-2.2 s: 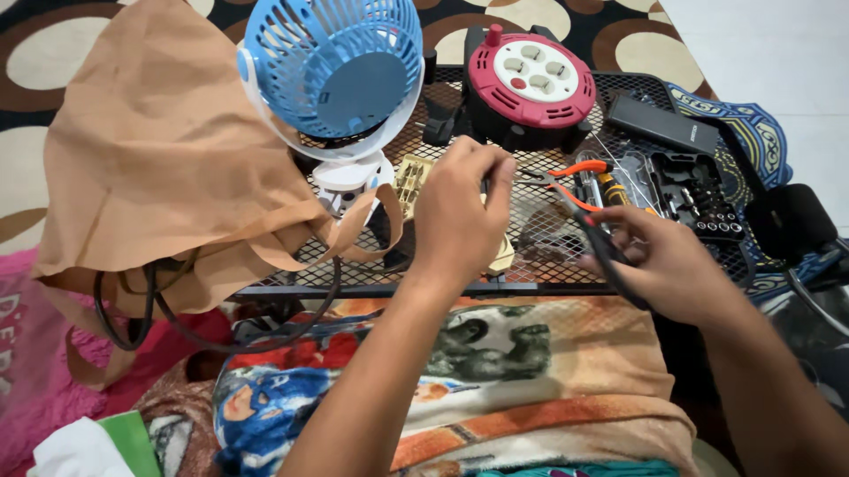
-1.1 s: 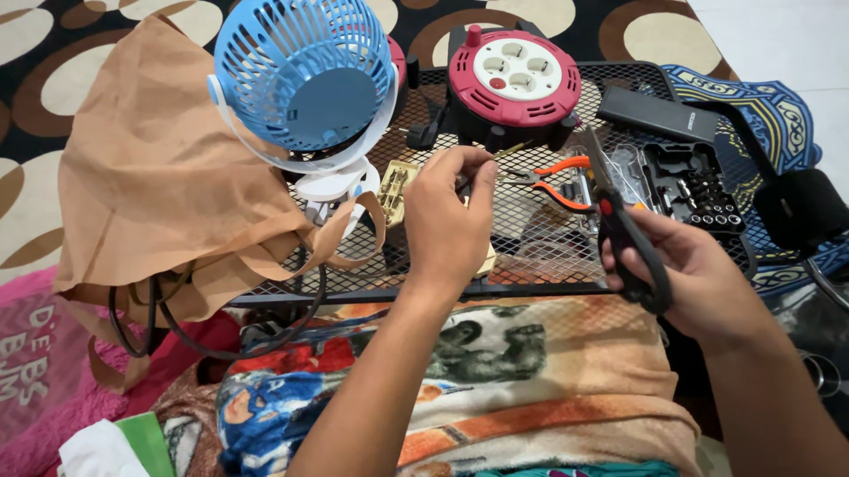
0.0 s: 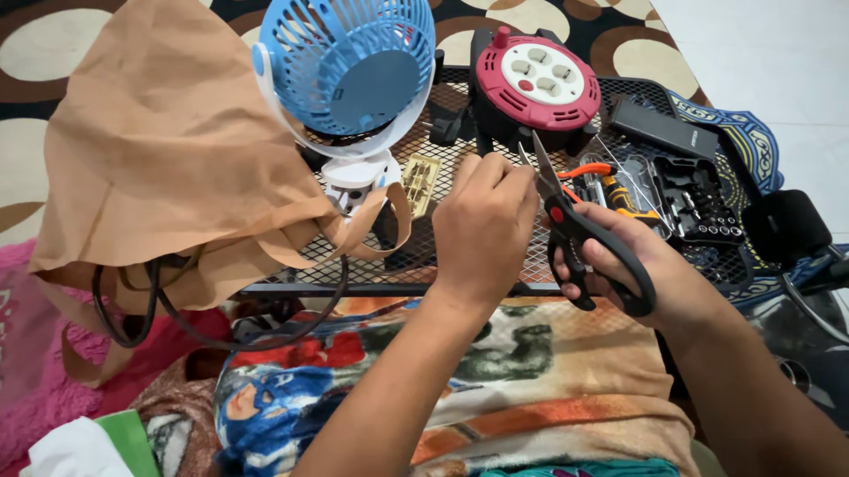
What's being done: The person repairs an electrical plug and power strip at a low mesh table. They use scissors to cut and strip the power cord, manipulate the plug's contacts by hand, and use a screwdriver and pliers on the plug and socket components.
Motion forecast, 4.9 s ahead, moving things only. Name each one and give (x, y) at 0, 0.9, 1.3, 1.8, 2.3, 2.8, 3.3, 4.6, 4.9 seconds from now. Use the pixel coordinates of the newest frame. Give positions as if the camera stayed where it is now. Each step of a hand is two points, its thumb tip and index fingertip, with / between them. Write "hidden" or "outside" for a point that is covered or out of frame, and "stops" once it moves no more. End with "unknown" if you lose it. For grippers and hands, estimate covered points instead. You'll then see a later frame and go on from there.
black scissors with red pivot: (568, 225) (564, 230) (570, 237) (578, 232) (592, 232) (596, 233) (604, 233) (582, 217) (580, 215)
left hand: (534, 186)/(529, 184) (526, 191)/(523, 192) (521, 193)/(522, 191) (524, 177)/(522, 179) (543, 184)/(540, 186) (552, 192)/(554, 186) (561, 205)/(568, 195) (523, 169)/(519, 170) (534, 185)/(533, 186)
right hand: (588, 240)/(555, 217) (566, 254)/(555, 238) (577, 263)/(555, 242) (579, 259)/(563, 244) (593, 260)/(577, 244) (594, 258)/(583, 244) (615, 253)/(584, 230) (584, 242)/(573, 225) (584, 236)/(569, 221)

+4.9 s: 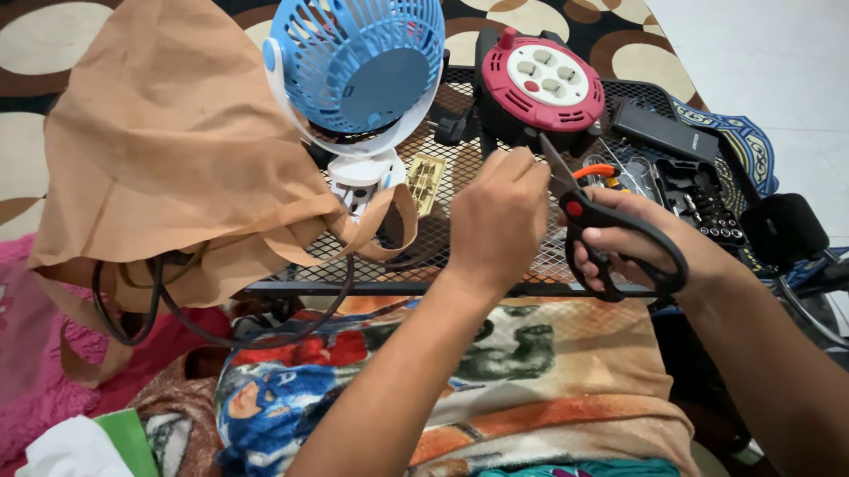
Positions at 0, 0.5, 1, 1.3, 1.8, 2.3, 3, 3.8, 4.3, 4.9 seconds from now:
black scissors with red pivot: (584, 216) (597, 235) (546, 232) (561, 240) (561, 240) (561, 240) (561, 240) (559, 232) (625, 244) (607, 231)
short thin electrical wire: hidden (515, 145) (510, 208) (520, 209) (557, 205) (555, 211) (541, 194) (498, 201) (504, 189) (531, 194)
left hand: (540, 186)/(539, 187) (505, 155)/(501, 159) (536, 197)/(530, 197) (544, 204)/(539, 204) (553, 216)/(554, 210) (548, 221)/(550, 216) (536, 199)/(534, 193) (531, 188)/(526, 184) (534, 175)/(530, 168) (560, 182)/(557, 175)
right hand: (588, 237)/(572, 222) (595, 257)/(581, 242) (553, 264)/(551, 221) (581, 219)/(585, 171) (575, 203)/(569, 202) (559, 210)/(549, 221) (591, 216)/(595, 179) (574, 267)/(572, 219) (640, 276)/(597, 248) (632, 244)/(570, 247)

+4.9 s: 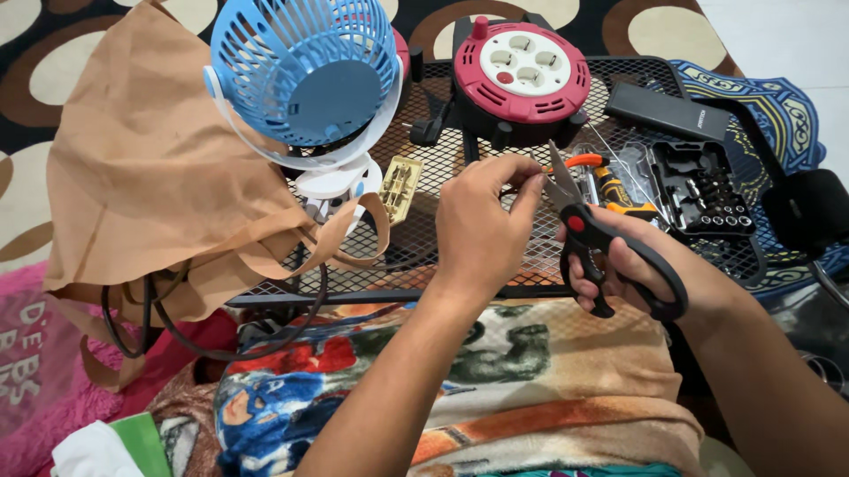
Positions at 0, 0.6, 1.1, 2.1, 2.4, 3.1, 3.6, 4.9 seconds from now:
black scissors with red pivot: (584, 231) (580, 229) (574, 230) (563, 235) (558, 231) (553, 232) (562, 234) (563, 233)
short thin electrical wire: (512, 191) (547, 179) hidden hidden hidden (515, 169) (521, 164) (526, 166)
left hand: (540, 177)/(538, 170) (542, 183)/(539, 176) (534, 184)/(539, 179) (515, 179)/(517, 172) (512, 180)/(514, 172) (510, 177)/(506, 168) (518, 180)/(515, 165) (526, 173)/(521, 169)
right hand: (618, 241)/(562, 243) (587, 250)/(561, 231) (569, 263)/(553, 239) (567, 269)/(558, 248) (567, 261)/(546, 235) (562, 264)/(546, 238) (572, 267)/(556, 241) (560, 267)/(545, 227)

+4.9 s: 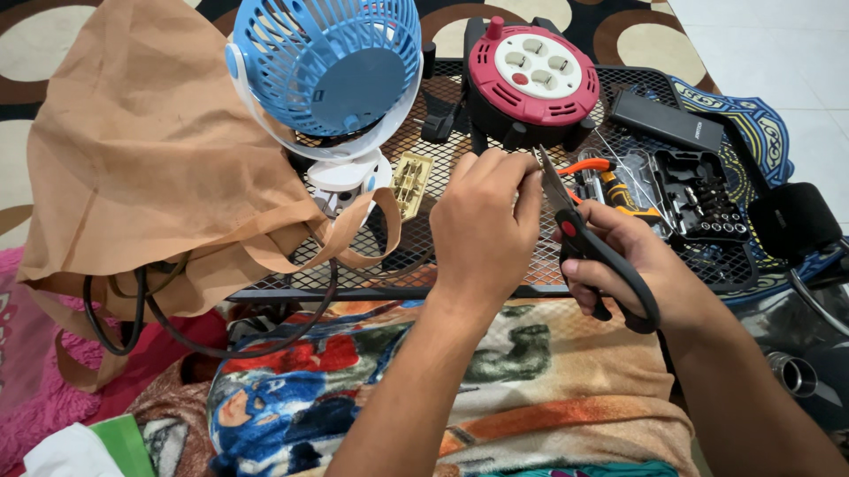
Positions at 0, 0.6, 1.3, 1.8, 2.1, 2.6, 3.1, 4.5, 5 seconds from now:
black scissors with red pivot: (574, 235) (570, 232) (563, 229) (572, 231) (567, 228) (573, 228) (582, 214) (576, 222) (582, 227)
left hand: (538, 174)/(534, 170) (529, 170)/(524, 168) (528, 175)/(526, 171) (523, 174)/(522, 171) (519, 172)/(516, 172) (517, 166)/(511, 168) (524, 169)/(522, 167) (520, 172)/(518, 172) (523, 168)/(517, 172)
right hand: (564, 268)/(549, 229) (562, 263)/(547, 236) (555, 253)/(536, 228) (565, 260)/(547, 233) (559, 255)/(546, 236) (561, 258)/(548, 232) (597, 237)/(561, 221) (573, 254)/(552, 230) (573, 260)/(563, 242)

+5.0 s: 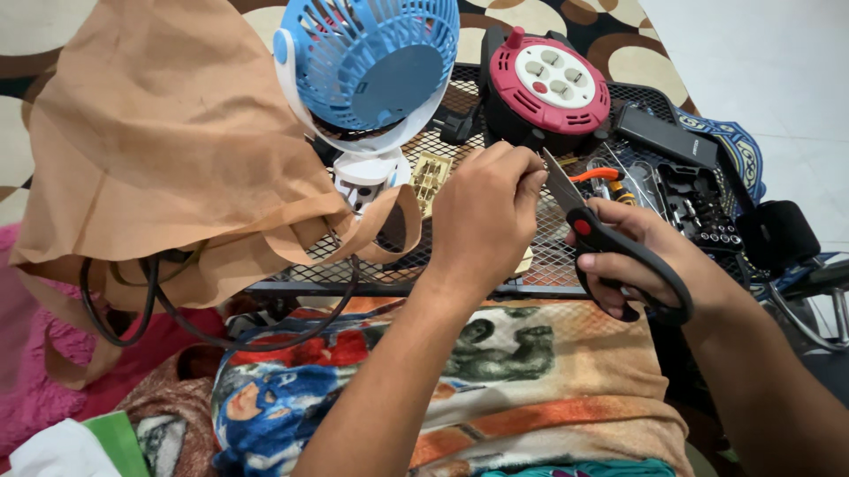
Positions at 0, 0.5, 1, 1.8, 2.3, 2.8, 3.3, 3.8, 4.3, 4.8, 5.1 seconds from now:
black scissors with red pivot: (590, 233) (605, 237) (606, 236) (600, 242) (593, 244) (592, 241) (590, 242) (598, 247) (554, 232) (557, 245) (557, 245)
short thin electrical wire: hidden (550, 172) hidden hidden hidden hidden hidden (499, 170) (523, 192) (554, 202) (566, 208)
left hand: (542, 173)/(536, 177) (549, 181)/(538, 188) (549, 188)/(541, 184) (553, 188)/(551, 185) (537, 192)/(540, 192) (538, 195)/(538, 192) (542, 199)/(541, 193) (494, 179)/(490, 179) (519, 192)/(515, 191) (547, 211)/(546, 207) (560, 216)/(562, 202)
right hand: (581, 264)/(571, 247) (587, 267)/(559, 239) (584, 260)/(571, 263) (573, 267)/(564, 257) (566, 268)/(558, 262) (567, 267)/(556, 254) (564, 269)/(556, 255) (584, 280)/(580, 249) (563, 261)/(559, 219) (572, 204)/(567, 196) (579, 204)/(568, 202)

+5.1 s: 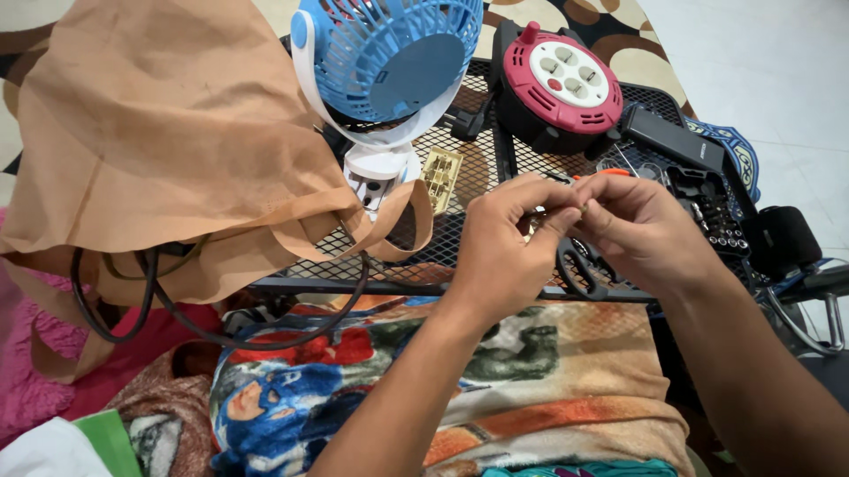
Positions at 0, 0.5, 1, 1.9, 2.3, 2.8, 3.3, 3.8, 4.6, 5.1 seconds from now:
black scissors with red pivot: (574, 252) (574, 252) (574, 252) (566, 229) (567, 232) (645, 262) (629, 239) (618, 237) (618, 239) (615, 245)
short thin electrical wire: (578, 207) (570, 209) (562, 204) (542, 181) (545, 180) (555, 172) (579, 186) hidden hidden hidden
left hand: (574, 214)/(576, 201) (565, 216)/(557, 217) (560, 208)/(553, 207) (538, 189)/(537, 182) (546, 188)/(540, 184) (548, 180)/(544, 174) (573, 197)/(573, 187) (574, 195)/(574, 186) (578, 197)/(580, 185) (560, 191)/(563, 181)
right hand: (589, 203)/(578, 200) (578, 212)/(578, 206) (576, 212)/(580, 202) (552, 266)/(564, 245) (549, 268)/(558, 214) (665, 300)/(596, 266) (619, 269)/(574, 241) (600, 272)/(573, 246) (596, 273)/(571, 248) (593, 281)/(563, 258)

